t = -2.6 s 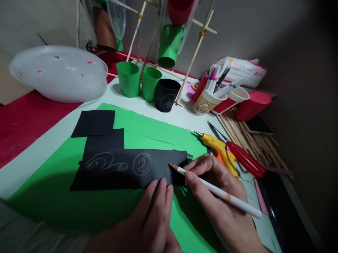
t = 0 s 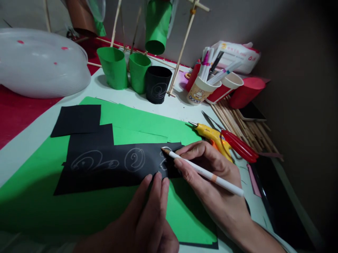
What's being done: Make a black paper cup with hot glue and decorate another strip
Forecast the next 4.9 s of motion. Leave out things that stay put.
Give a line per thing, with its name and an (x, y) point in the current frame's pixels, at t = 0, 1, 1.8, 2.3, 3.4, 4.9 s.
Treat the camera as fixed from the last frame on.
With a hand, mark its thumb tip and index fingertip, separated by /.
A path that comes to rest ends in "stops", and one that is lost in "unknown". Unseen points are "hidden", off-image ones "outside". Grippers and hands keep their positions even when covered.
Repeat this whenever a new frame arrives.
white marker pen: (203, 172) (229, 194) (212, 177) (209, 178) hidden (229, 179)
left hand: (157, 223)/(155, 221) (163, 227)/(158, 227) (164, 215)/(156, 219) (162, 210)/(160, 206) (160, 209)/(161, 200) (169, 230)/(162, 222)
right hand: (178, 160)/(182, 165) (189, 171)/(201, 184) (185, 160)/(190, 171) (181, 160)/(187, 169) unknown

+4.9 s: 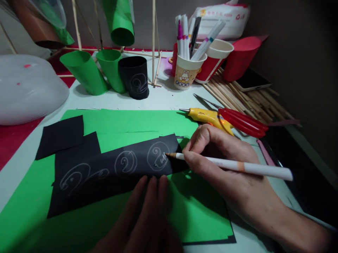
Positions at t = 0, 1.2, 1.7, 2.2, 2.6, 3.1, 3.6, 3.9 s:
white marker pen: (228, 164) (240, 156) (241, 154) (253, 131) hidden hidden hidden hidden
small white marker cap: hidden hidden hidden hidden (89, 170) (122, 197) (126, 205) (128, 204)
left hand: (172, 233)/(167, 224) (174, 245)/(165, 228) (164, 245)/(169, 218) outside/(164, 241) (100, 172)/(102, 186) (130, 195)/(134, 209) (134, 205)/(137, 225) (136, 206)/(135, 228)
right hand: (189, 152)/(200, 163) (197, 153)/(212, 162) (200, 146)/(212, 152) (223, 121)/(224, 124) unknown

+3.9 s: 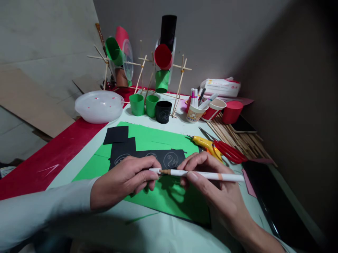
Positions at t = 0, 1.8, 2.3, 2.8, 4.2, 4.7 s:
white marker pen: (203, 175) (235, 129) (212, 91) hidden hidden hidden
black paper strip with drawn swirls: (153, 157) (153, 157) (153, 157) (153, 157) (155, 148) (164, 132)
right hand: (187, 170)/(190, 177) (229, 109)/(218, 119) (205, 88)/(206, 86) (199, 131)/(196, 133) (189, 152)/(190, 155) (193, 141)/(197, 151)

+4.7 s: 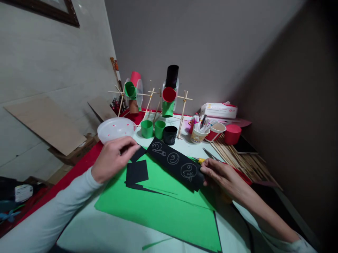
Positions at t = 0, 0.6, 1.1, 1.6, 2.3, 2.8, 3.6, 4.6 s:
black paper strip with drawn swirls: (174, 161) (177, 162) (177, 160) (178, 161) (187, 167) (196, 167) (179, 157) (172, 169)
small black paper square: (138, 154) (138, 154) (138, 154) (138, 154) (140, 153) (144, 159) (154, 173) (154, 173)
left hand: (139, 148)/(138, 153) (132, 147)/(131, 138) (120, 153)/(129, 136) (115, 142)/(123, 132) (142, 157)/(143, 148) unknown
right hand: (199, 167)/(204, 175) (201, 165)/(203, 173) (200, 166)/(202, 173) (200, 166)/(202, 175) (212, 164)/(211, 167) (221, 163)/(219, 166) (223, 158)/(222, 162) (207, 164)/(204, 165)

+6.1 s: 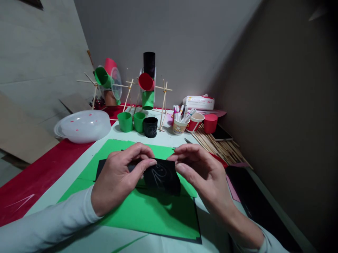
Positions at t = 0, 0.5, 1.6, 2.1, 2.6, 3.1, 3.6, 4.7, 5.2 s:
black paper strip with drawn swirls: (162, 176) (166, 176) (169, 183) (172, 171) (172, 171) (171, 170) (169, 176) (159, 152) (157, 153)
left hand: (157, 159)/(154, 162) (156, 157)/(154, 163) (158, 166)/(154, 176) (167, 181)/(153, 194) (169, 178)/(157, 186) (164, 188)/(168, 161) (149, 185)/(168, 186) (153, 151)/(147, 156) (162, 167)/(163, 186)
right hand: (174, 163)/(177, 154) (178, 154)/(183, 149) (176, 157)/(176, 163) (184, 150)/(184, 158) (182, 149)/(182, 155) (183, 150)/(184, 155) (178, 159)/(180, 154) (176, 154)/(177, 156) (174, 157)/(172, 149)

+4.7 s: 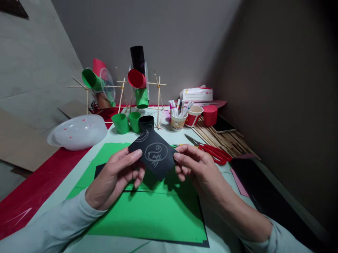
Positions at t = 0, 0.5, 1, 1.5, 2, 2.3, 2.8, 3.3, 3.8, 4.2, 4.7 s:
black paper strip with drawn swirls: (154, 153) (153, 154) (148, 153) (156, 159) (164, 173) (165, 173) (159, 173) (157, 179) (162, 172) (165, 164) (146, 177)
left hand: (147, 152)/(142, 158) (159, 169)/(161, 190) (160, 169)/(158, 174) (161, 175)/(156, 190) (165, 191)/(156, 204) (155, 180)/(147, 191) (145, 169)/(145, 178) (141, 161)/(143, 169) (138, 152)/(137, 167) (147, 161)/(141, 169) (141, 150)/(137, 159)
right hand: (172, 154)/(175, 155) (171, 157)/(168, 147) (171, 167)/(163, 149) (175, 158)/(178, 132) (170, 158)/(170, 136) (175, 154)/(175, 152) (173, 159)/(172, 153) (173, 157)/(176, 163) (175, 152)/(177, 158) (179, 149)/(181, 156) (161, 167)/(165, 168)

